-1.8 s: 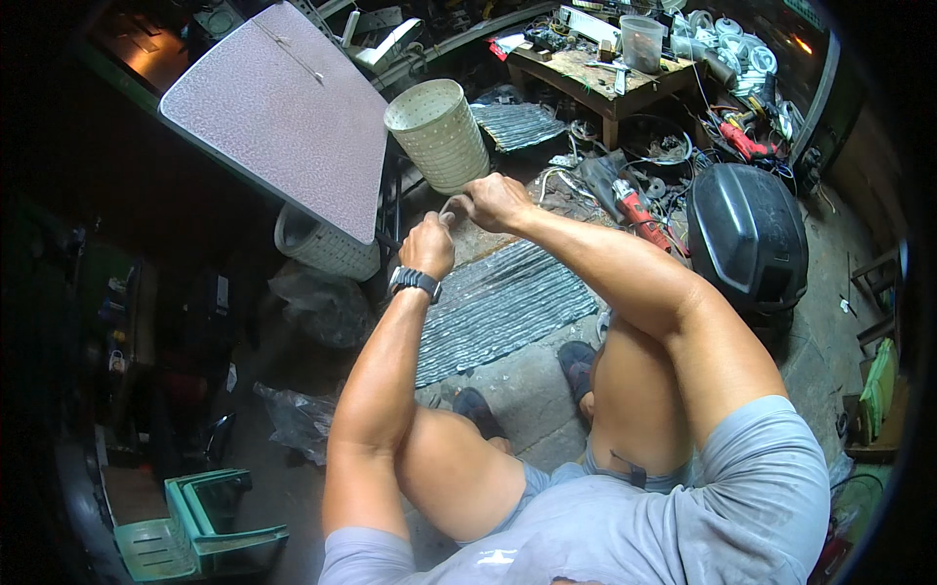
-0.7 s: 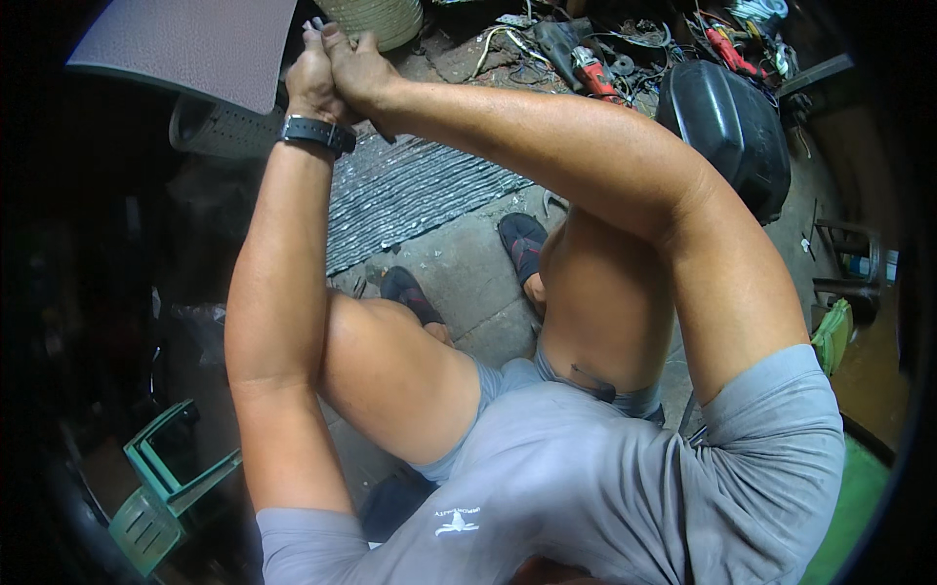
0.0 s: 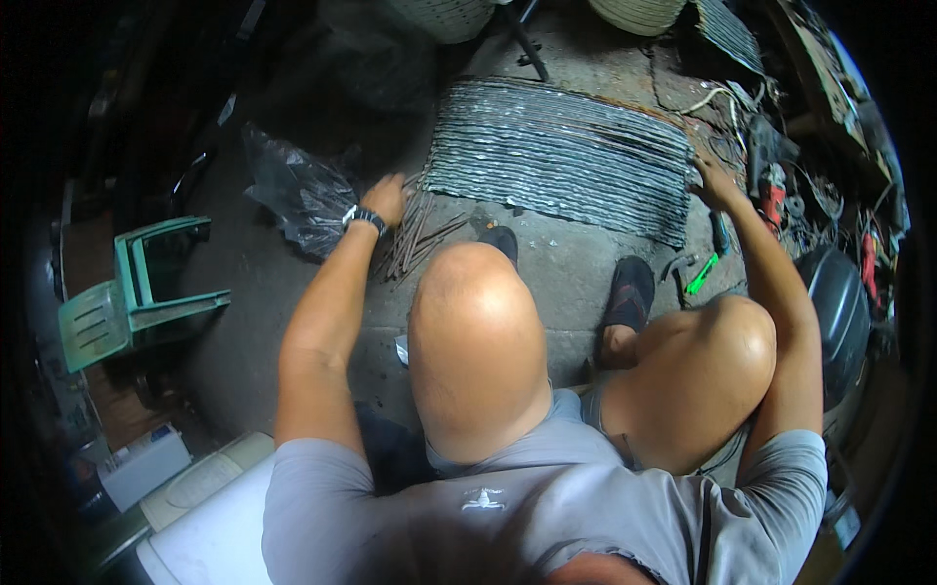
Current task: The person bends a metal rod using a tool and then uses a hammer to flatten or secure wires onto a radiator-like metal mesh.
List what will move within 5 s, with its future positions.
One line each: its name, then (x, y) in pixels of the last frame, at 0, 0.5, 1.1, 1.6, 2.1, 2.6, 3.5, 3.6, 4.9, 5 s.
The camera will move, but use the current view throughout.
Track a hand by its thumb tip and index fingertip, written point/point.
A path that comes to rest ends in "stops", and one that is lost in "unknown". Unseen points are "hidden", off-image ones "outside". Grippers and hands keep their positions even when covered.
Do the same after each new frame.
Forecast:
thin metal rod: hidden (581, 126) (595, 118) (615, 59) (651, 54) (640, 29) (513, 10) (510, 5) (594, 50) (618, 57)
left hand: (418, 191)/(410, 182) (509, 196)/(515, 165) (575, 206)/(574, 167) (500, 133)/(474, 111) (572, 59)/(568, 45) (555, 23)/(525, 24) outside outside outside/(647, 21) outside/(641, 18)
right hand: (693, 192)/(690, 159) (673, 177)/(669, 161) (682, 153)/(687, 151) (727, 84)/(739, 84) (765, 128)/(776, 108) (708, 54)/(723, 65) (614, 52)/(624, 63) (620, 49)/(628, 60) outside/(614, 8) outside/(603, 1)

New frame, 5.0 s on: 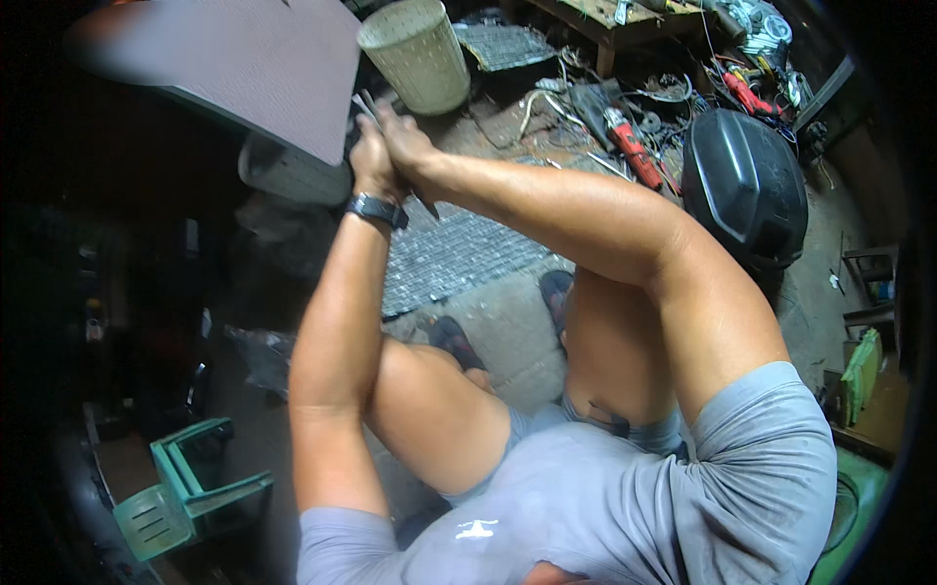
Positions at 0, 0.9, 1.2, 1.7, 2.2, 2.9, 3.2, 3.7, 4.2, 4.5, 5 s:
thin metal rod: (398, 154) (363, 362) hidden hidden hidden hidden hidden hidden hidden hidden hidden
thin metal rod: hidden hidden (422, 211) (416, 208) (427, 167) (384, 127) (376, 131) (324, 186) (364, 167) (389, 177) (382, 151)
left hand: (340, 122)/(379, 122) (375, 369)/(360, 366) (422, 308)/(410, 282) (440, 281)/(416, 252) (381, 211)/(366, 203) (314, 187)/(309, 192) (305, 182)/(306, 189) (217, 182)/(244, 175) (350, 171)/(321, 142) (382, 192)/(365, 197) (370, 150)/(368, 175)
right hand: (350, 116)/(358, 128) (507, 197)/(498, 193) (498, 191)/(489, 187) (470, 160)/(468, 160) (505, 94)/(504, 95) (456, 95)/(461, 84) (450, 112)/(455, 104) (365, 207)/(375, 203) (387, 168)/(398, 162) (406, 173)/(420, 164) (392, 154)/(406, 151)

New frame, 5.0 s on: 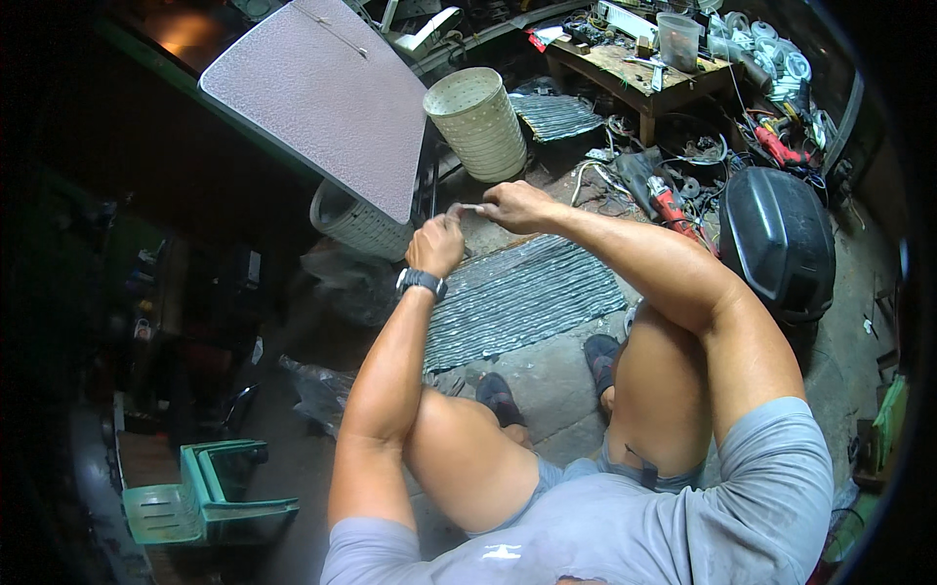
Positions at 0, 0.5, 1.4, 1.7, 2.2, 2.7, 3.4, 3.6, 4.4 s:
thin metal rod: (463, 208) (468, 230) (458, 216) (421, 203) (412, 385) hidden hidden hidden hidden
thin metal rod: hidden hidden hidden hidden hidden (499, 270) (491, 259) (496, 261) (448, 226)
left hand: (453, 207)/(450, 228) (438, 175)/(461, 195) (413, 170)/(443, 175) (378, 176)/(405, 185) (419, 367)/(410, 364) (504, 337)/(489, 304) (509, 332)/(495, 298) (500, 316)/(477, 292) (470, 312)/(449, 299)
right hand: (473, 212)/(484, 210) (446, 191)/(471, 201) (433, 186)/(450, 193) (408, 206)/(425, 200) (575, 248)/(564, 235) (562, 240)/(557, 238) (541, 220)/(546, 224) (554, 226)/(558, 223) (501, 188)/(512, 181)

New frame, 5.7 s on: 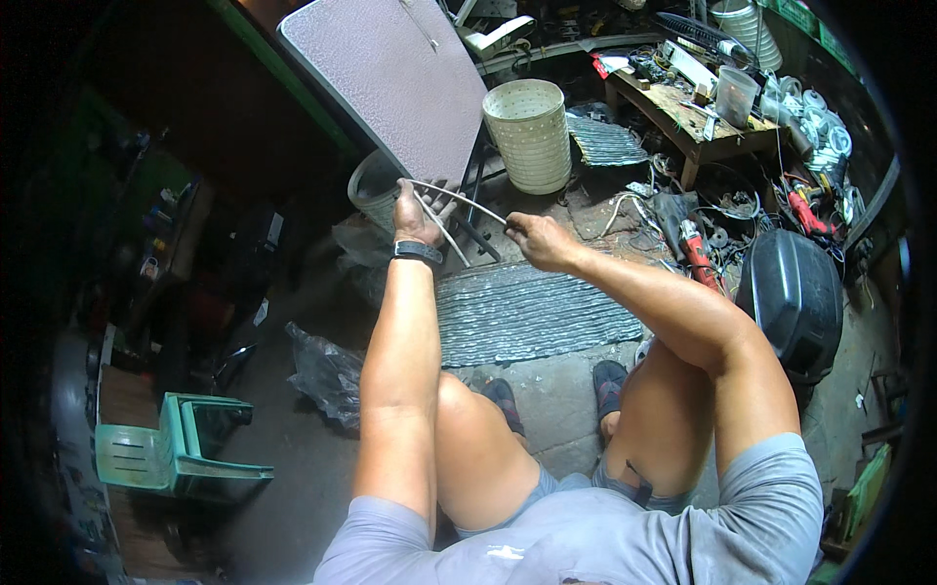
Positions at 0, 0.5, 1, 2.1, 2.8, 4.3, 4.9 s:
thin metal rod: (455, 197) (464, 212) (520, 221) (457, 190) (414, 395) hidden hidden
left hand: (396, 179)/(429, 181) (405, 176)/(361, 176) (512, 229)/(496, 236) (416, 157)/(438, 163) (418, 389)/(408, 387) (545, 320)/(535, 291) (526, 307)/(508, 289)
right hand: (505, 232)/(505, 227) (498, 224)/(507, 226) (535, 223)/(539, 220) (472, 191)/(475, 213) (600, 268)/(588, 256) (583, 261)/(588, 257) (583, 254)/(587, 253)

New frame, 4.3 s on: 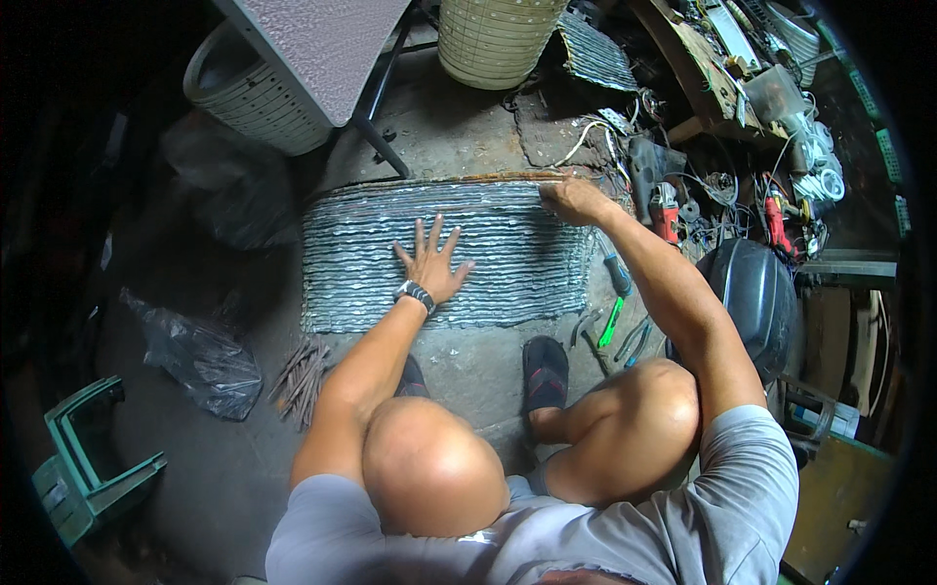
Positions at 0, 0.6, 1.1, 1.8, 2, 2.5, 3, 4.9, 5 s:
thin metal rod: (461, 205) (460, 205) (441, 186) (453, 152) (508, 136) (625, 133) (504, 91) (502, 208) (494, 200)
left hand: (476, 270)/(465, 227) (450, 248)/(426, 219) (398, 238)/(367, 214) (350, 219)/(315, 204) (381, 192)/(346, 149) (468, 153)/(382, 159) (357, 60)/(372, 116) (512, 59)/(514, 110) (513, 50)/(512, 98)
right hand: (544, 204)/(549, 198) (550, 197)/(553, 196) (546, 164)/(553, 163) (653, 171)/(651, 163) (717, 199)/(722, 192) (731, 193)/(737, 179) (620, 179)/(627, 159) (529, 161)/(528, 159) (527, 158)/(529, 156)

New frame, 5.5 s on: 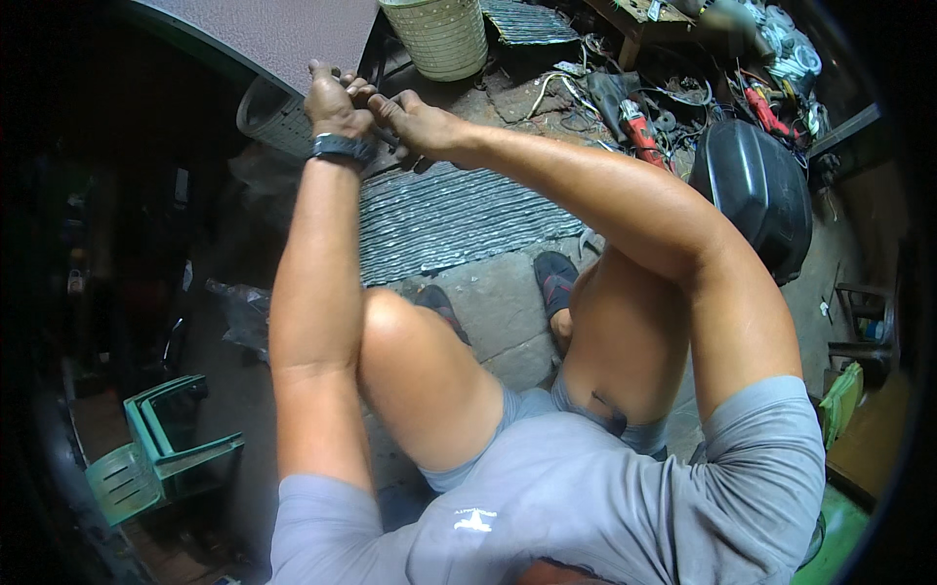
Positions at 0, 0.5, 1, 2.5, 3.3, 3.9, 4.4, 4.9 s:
thin metal rod: (366, 111) (350, 315) (352, 317) hidden hidden hidden hidden hidden
left hand: (305, 66)/(330, 76) (355, 317)/(345, 321) (357, 320)/(338, 316) (509, 156)/(512, 139) (514, 157)/(515, 141) (516, 162)/(515, 140) (511, 159)/(515, 140) (504, 179)/(491, 159)
right hand: (370, 99)/(392, 124) (554, 163)/(550, 152) (580, 165)/(582, 153) (576, 150)/(568, 148) (570, 145)/(566, 147) (568, 157)/(562, 155) (572, 155)/(569, 157) (616, 278)/(620, 259)

